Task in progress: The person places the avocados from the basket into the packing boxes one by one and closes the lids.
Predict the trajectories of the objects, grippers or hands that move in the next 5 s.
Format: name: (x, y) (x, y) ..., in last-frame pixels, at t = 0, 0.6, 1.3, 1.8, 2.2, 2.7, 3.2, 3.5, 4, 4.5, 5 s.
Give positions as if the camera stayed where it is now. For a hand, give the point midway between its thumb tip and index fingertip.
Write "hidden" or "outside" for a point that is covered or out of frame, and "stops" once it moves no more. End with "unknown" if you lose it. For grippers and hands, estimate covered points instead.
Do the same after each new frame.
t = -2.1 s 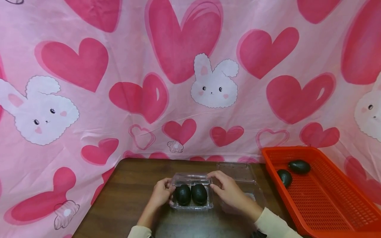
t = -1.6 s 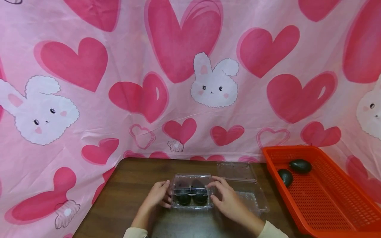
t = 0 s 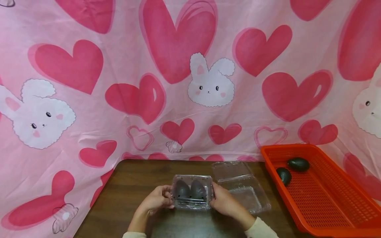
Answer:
clear plastic clamshell box: (192, 192) (192, 192) (192, 189) (189, 182) (187, 179) stops
left hand: (173, 199) (173, 199) (172, 196) (169, 190) (167, 185) (165, 180) (170, 171) (181, 173) (200, 180) (218, 191) (225, 196)
right hand: (210, 197) (210, 195) (210, 194) (205, 189) (202, 185) (206, 179) (227, 175) (243, 173) (268, 165) (286, 162) (292, 166)

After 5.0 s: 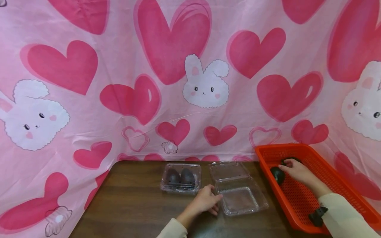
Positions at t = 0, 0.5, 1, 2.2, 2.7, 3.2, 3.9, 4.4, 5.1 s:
dark green avocado: (277, 175) (277, 175) (278, 175) (276, 174) (277, 174) (277, 174) (277, 172) (277, 169) (275, 163)
right hand: (285, 165) (286, 167) (279, 172) (274, 174) unknown

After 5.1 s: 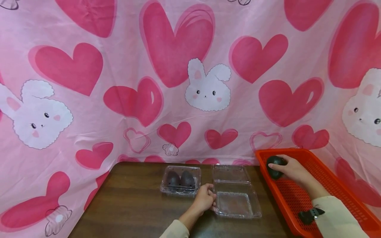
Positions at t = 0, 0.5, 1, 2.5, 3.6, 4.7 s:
dark green avocado: (276, 167) (263, 168) (248, 178) (226, 198) stops
right hand: (274, 163) (261, 164) (244, 174) (226, 195) (227, 195) (247, 176)

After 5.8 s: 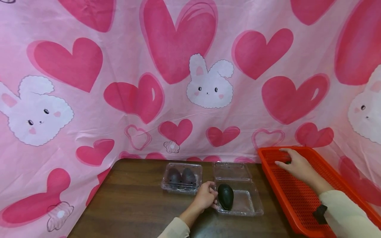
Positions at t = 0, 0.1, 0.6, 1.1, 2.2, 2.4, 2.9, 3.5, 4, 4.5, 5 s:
dark green avocado: (288, 163) (288, 163) (288, 163) (292, 165) (291, 167) (290, 167) (290, 169) (292, 169) (290, 167) (286, 166) (279, 164)
right hand: (279, 157) (281, 157) (288, 162) (292, 165) (293, 167) (292, 169) (290, 172) (291, 171) (289, 167) (283, 164) (276, 162)

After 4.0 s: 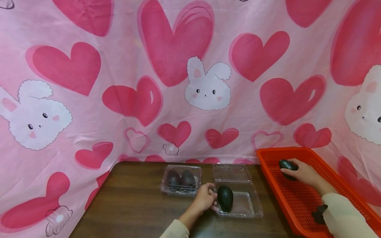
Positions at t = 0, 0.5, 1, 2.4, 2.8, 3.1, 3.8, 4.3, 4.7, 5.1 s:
dark green avocado: (289, 169) (284, 167) (278, 166) (247, 183) (244, 190) (242, 193) (240, 197) stops
right hand: (288, 167) (282, 165) (275, 163) (244, 179) (241, 186) (240, 189) (239, 191) (241, 183) (243, 169) (243, 168)

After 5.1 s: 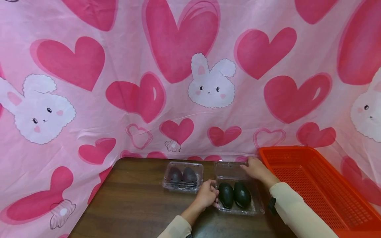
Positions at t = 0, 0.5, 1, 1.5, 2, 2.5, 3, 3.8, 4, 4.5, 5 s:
left hand: (219, 190) (219, 190) (219, 190) (219, 190) (219, 191) (219, 190) (217, 190) (217, 195) (218, 198) (219, 203) (219, 203)
right hand: (245, 166) (248, 172) (250, 174) (250, 167) (252, 159) (254, 159) (261, 175) (264, 199) (263, 203) stops

